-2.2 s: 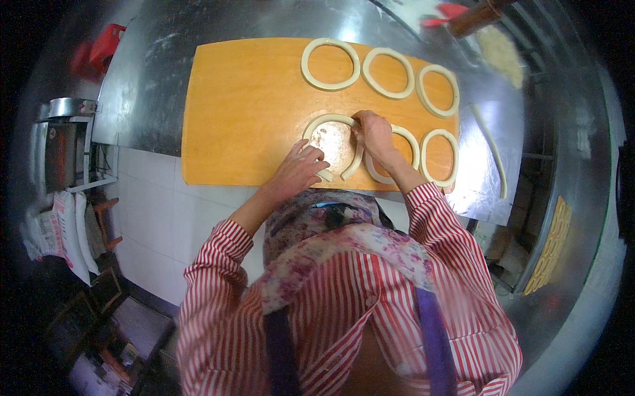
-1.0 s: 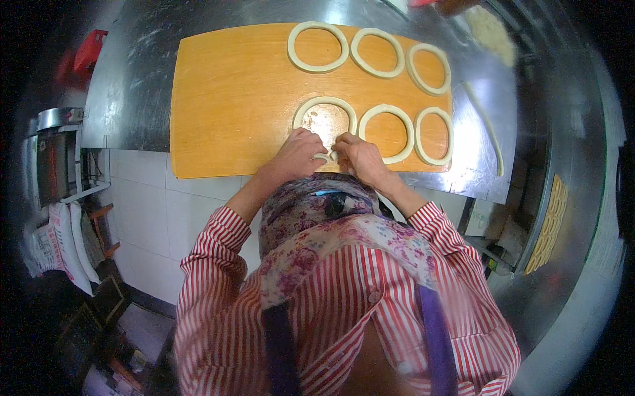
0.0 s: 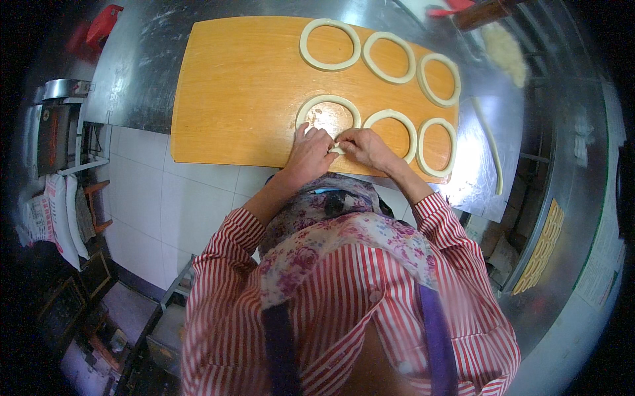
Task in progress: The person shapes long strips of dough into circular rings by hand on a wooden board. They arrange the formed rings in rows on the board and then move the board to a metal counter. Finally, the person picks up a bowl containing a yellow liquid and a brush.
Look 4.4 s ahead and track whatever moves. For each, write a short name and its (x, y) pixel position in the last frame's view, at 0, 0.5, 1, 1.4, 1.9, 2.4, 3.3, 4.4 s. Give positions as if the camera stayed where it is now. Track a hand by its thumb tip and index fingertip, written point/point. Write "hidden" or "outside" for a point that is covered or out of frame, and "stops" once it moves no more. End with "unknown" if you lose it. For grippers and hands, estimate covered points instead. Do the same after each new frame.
left hand: (334, 156)/(330, 147) (324, 156)/(324, 149) (327, 152)/(326, 146) (328, 152)/(327, 147) (321, 153)/(324, 145) (320, 163)/(324, 152) (328, 155)/(328, 149) (322, 152)/(337, 132)
right hand: (341, 146)/(339, 143) (339, 156)/(339, 150) (338, 152)/(340, 148) (337, 155)/(337, 150) (332, 158)/(333, 150) (340, 166)/(339, 156) (338, 155)/(335, 150) (335, 162)/(335, 156)

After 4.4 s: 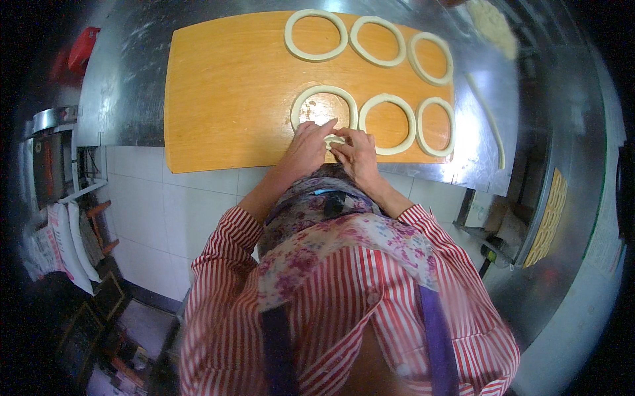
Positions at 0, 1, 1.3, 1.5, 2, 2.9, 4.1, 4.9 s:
dough strip ring: (325, 89) (325, 90) (327, 83) (330, 93) (321, 164) (322, 160) (324, 158) (314, 153)
left hand: (320, 144)/(333, 123) (308, 126)/(297, 105) (309, 112)/(300, 99) (292, 132)/(292, 119) (325, 110)/(324, 93) (309, 114)/(307, 94) (305, 136)/(300, 103) (430, 106)/(440, 90)
right hand: (334, 153)/(334, 147) (344, 110)/(353, 99) (348, 106)/(356, 96) (365, 130)/(366, 118) (339, 119)/(345, 108) (345, 167)/(340, 150) (339, 114)/(347, 94) (486, 143)/(497, 135)

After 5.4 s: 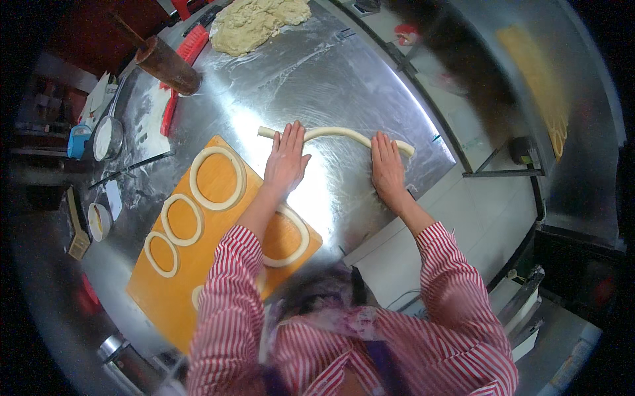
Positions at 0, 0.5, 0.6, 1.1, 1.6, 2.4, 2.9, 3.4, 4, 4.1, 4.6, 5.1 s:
dough strip ring: (337, 131) (324, 146) (320, 158) (167, 299) (164, 317) (164, 311) (134, 271) (137, 266) (132, 270) (132, 270) (134, 268) (139, 262)
left hand: (306, 154)/(301, 127) (291, 156)/(291, 150) (287, 171)/(282, 163) (167, 304)/(162, 298) (179, 328)/(171, 324) (174, 326)/(169, 324) (152, 293)/(146, 291) (155, 278)/(150, 276) (167, 297)/(162, 288) (170, 299)/(166, 291) (175, 295)/(168, 287) (182, 285)/(176, 281)
right hand: (379, 158)/(375, 137) (386, 163)/(382, 151) (390, 161)/(388, 151) (207, 274)/(196, 268) (183, 295)/(174, 289) (188, 280)/(183, 276) (162, 263)/(164, 255) (162, 268)/(163, 261) (176, 288)/(169, 283) (179, 291)/(172, 288) (177, 281)/(172, 277) (173, 270)/(180, 266)

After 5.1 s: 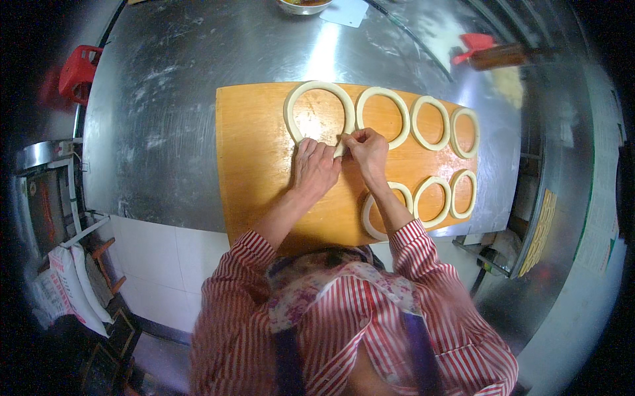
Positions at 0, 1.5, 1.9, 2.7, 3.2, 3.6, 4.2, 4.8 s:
left hand: (338, 160)/(332, 149) (310, 151)/(314, 141) (308, 140)/(314, 131) (320, 154)/(321, 144) (322, 153)/(323, 143) (313, 145)/(315, 138) (316, 145)/(314, 140) (317, 147)/(314, 144)
right hand: (343, 136)/(353, 141) (321, 158)/(325, 146) (312, 146)/(318, 140) (342, 158)/(331, 146) (336, 149)/(333, 139) (332, 151)/(332, 143) (328, 144)/(329, 138) (327, 150)/(325, 142)

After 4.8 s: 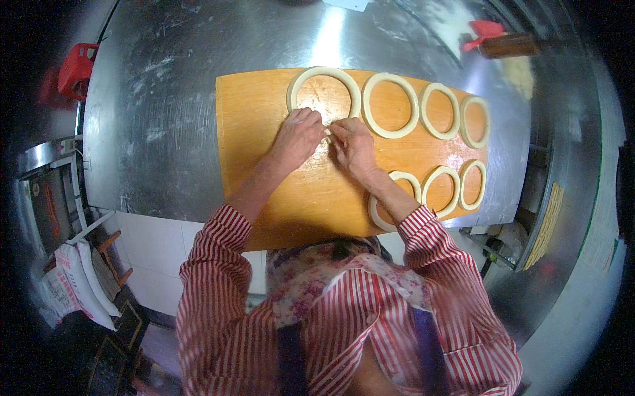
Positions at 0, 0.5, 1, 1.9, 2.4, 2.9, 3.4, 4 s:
left hand: (323, 135)/(319, 132) (312, 134)/(314, 126) (319, 143)/(320, 130) (322, 140)/(321, 133) (322, 138)/(323, 127) (306, 133)/(317, 112) (307, 136)/(331, 106) (323, 132)/(332, 109)
right hand: (333, 138)/(330, 130) (325, 137)/(325, 130) (336, 142)/(334, 129) (339, 141)/(337, 132) (333, 143)/(332, 133) (327, 142)/(329, 133) (330, 152)/(326, 138) (345, 154)/(339, 137)

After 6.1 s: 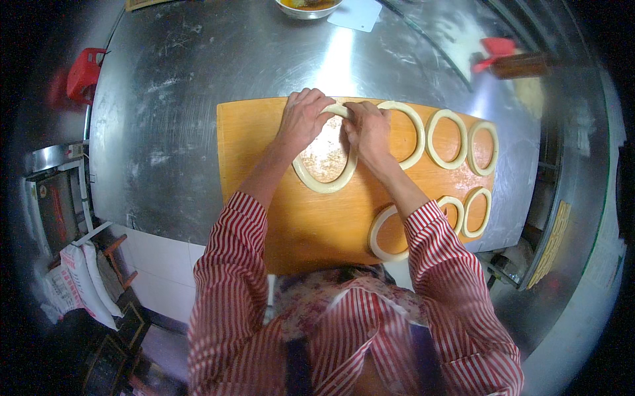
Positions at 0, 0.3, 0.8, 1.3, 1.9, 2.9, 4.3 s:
dough strip ring: (324, 188) (323, 186) (326, 185) (326, 185) (328, 183) (331, 183) (327, 171)
left hand: (330, 116)/(333, 101) (324, 114)/(322, 98) (325, 109)/(326, 97) (333, 113)/(337, 97) (308, 120)/(306, 100) (320, 105)/(319, 96) (303, 128)/(306, 104)
right hand: (346, 122)/(347, 108) (344, 121)/(344, 105) (336, 111)/(335, 99) (351, 125)/(352, 107) (342, 123)/(343, 100) (330, 107)/(329, 95) (352, 137)/(357, 114)

